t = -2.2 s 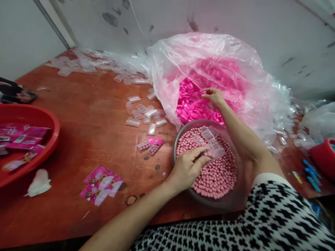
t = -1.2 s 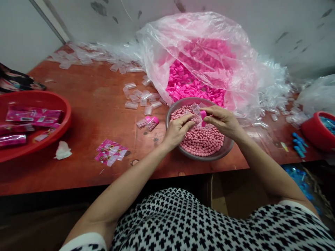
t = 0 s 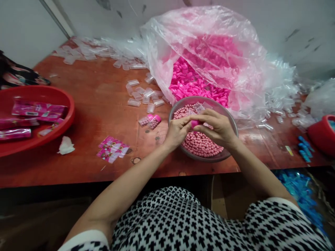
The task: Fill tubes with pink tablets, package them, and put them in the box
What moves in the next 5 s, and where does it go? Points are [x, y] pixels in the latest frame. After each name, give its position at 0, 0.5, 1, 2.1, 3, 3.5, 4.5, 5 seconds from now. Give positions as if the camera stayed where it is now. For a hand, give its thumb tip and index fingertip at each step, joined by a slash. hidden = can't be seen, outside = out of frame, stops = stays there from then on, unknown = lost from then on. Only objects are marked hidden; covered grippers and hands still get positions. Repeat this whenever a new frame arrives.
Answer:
pink flip cap: [195, 123] [201, 119] [221, 116] [223, 123] [202, 125] [212, 122] [165, 103] [153, 107]
clear tablet tube: [190, 124] [195, 120] hidden [205, 124] [198, 128] [199, 124] [157, 105] hidden
left hand: [193, 122]/[201, 119] [199, 122]/[201, 117] [197, 131]/[196, 134] [209, 129]/[210, 125] [203, 129]/[206, 129] [204, 126]/[207, 121] [161, 104]/[165, 101] [154, 108]/[157, 106]
right hand: [194, 128]/[189, 122] [201, 119]/[195, 112] [224, 111]/[221, 104] [222, 123]/[216, 114] [204, 127]/[199, 121] [224, 118]/[214, 118] [195, 85]/[193, 88] [188, 82]/[189, 77]

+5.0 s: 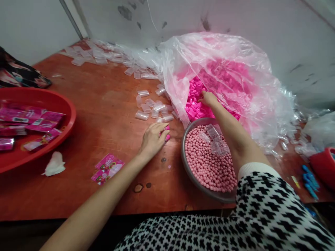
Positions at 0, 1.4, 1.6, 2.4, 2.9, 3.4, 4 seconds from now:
pink flip cap: hidden hidden hidden hidden [222, 147] [216, 142] [213, 142]
clear tablet tube: hidden hidden hidden [213, 152] [213, 151] [207, 145] [207, 143]
left hand: [168, 130]/[171, 126] [201, 149]/[203, 141] [193, 143]/[193, 134] [213, 152]/[215, 149] [222, 153]/[214, 145] [213, 143]/[208, 136] [211, 143]/[208, 136]
right hand: [200, 101]/[201, 96] [204, 138]/[201, 134] [210, 137]/[205, 132] [217, 162]/[214, 152] [228, 146]/[223, 143] [221, 137]/[217, 136] [220, 141]/[217, 140]

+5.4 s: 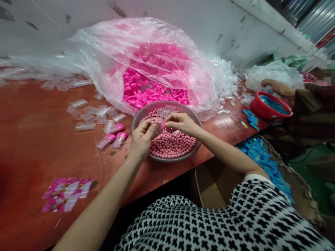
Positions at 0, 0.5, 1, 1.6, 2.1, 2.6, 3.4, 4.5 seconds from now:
pink flip cap: [164, 125] [173, 120] [167, 130] [172, 137] [168, 131] [168, 132] [154, 130] [108, 176]
clear tablet tube: [157, 129] [162, 129] [162, 134] [167, 139] [165, 134] [161, 136] [149, 136] hidden
left hand: [159, 124]/[157, 122] [164, 128]/[164, 124] [167, 135]/[169, 127] [170, 139]/[173, 139] [166, 134]/[168, 128] [163, 137]/[167, 130] [150, 135]/[154, 128] [67, 210]/[58, 203]
right hand: [165, 124]/[167, 124] [172, 129]/[172, 121] [170, 135]/[164, 128] [175, 141]/[164, 132] unknown

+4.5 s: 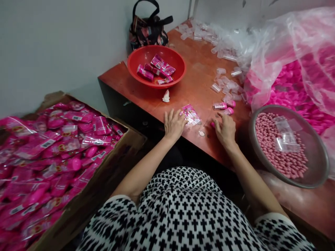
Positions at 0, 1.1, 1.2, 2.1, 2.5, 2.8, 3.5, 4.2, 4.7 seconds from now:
pink flip cap: [214, 124] hidden hidden [215, 123] [215, 123] [204, 125] [202, 122] hidden hidden
clear tablet tube: hidden [220, 125] [220, 125] [221, 126] [220, 128] [207, 133] [203, 131] [207, 130] [204, 127]
pink printed wrapper sleeve: hidden hidden hidden [190, 127] [192, 123] [194, 121] [197, 114] [203, 118] [199, 118]
left hand: [187, 120]/[187, 114] [167, 94]/[164, 98] [172, 97]/[167, 98] [193, 121]/[188, 126] [191, 118]/[190, 121] [191, 116]/[191, 119] [202, 118]/[198, 119] [208, 124]/[206, 129] [207, 126]/[206, 128]
right hand: [214, 120]/[216, 114] [190, 107]/[194, 100] [192, 108]/[194, 99] [218, 126]/[222, 120] [216, 128]/[216, 125] [208, 131]/[205, 129] [204, 130]/[202, 127] [207, 128]/[211, 128] [204, 128]/[207, 128]

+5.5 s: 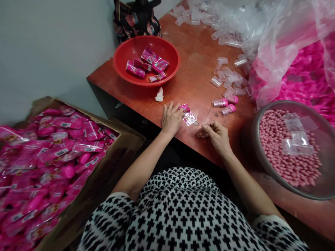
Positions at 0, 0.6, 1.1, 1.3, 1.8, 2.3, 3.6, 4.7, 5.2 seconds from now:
tablet tube with pink cap: [220, 103] [220, 103] [217, 100] [216, 100] [211, 106] [194, 130] [198, 128] hidden hidden
pink printed wrapper sleeve: [184, 109] [186, 111] [185, 118] [181, 114] [180, 118] [187, 118] [194, 116] outside hidden
left hand: [185, 113]/[186, 109] [189, 115]/[188, 117] [185, 115]/[181, 121] [180, 115]/[179, 118] [177, 112]/[176, 115] [184, 111]/[184, 115] [202, 122]/[199, 127] [44, 154]/[75, 130] [188, 120]/[190, 114]
right hand: [203, 125]/[204, 128] [193, 113]/[196, 108] [214, 97]/[223, 98] [216, 101]/[217, 100] [207, 108]/[212, 107] [192, 131]/[195, 125] [195, 132]/[200, 129] [179, 134]/[183, 133] [207, 123]/[207, 126]

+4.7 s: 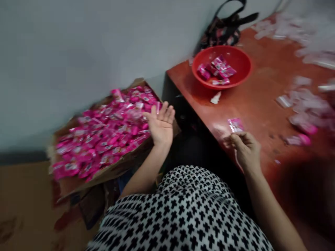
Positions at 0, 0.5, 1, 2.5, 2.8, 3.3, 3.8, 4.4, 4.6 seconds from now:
tablet tube with pink cap: [298, 140] [298, 140] [298, 140] [251, 144] [249, 143] [250, 143] [251, 142] [249, 144] [246, 143]
pink printed wrapper sleeve: [236, 125] [236, 125] [254, 127] [245, 129] [253, 128] [261, 125] [266, 126] [263, 130] [259, 128]
left hand: [146, 110]/[160, 103] [237, 128]/[240, 123] [250, 131]/[244, 129] [242, 122]/[239, 125] [251, 124]/[245, 129] [262, 134]/[251, 138] [265, 139]/[254, 145] [260, 140]/[250, 144] [259, 139]/[250, 141]
right hand: [231, 135]/[232, 136] [264, 137]/[260, 141] [253, 128]/[256, 126] [252, 146]/[248, 147] [250, 145]/[247, 146] [250, 145]/[248, 145] [252, 144]/[248, 146] [251, 146]/[248, 146] [253, 150]/[252, 147]

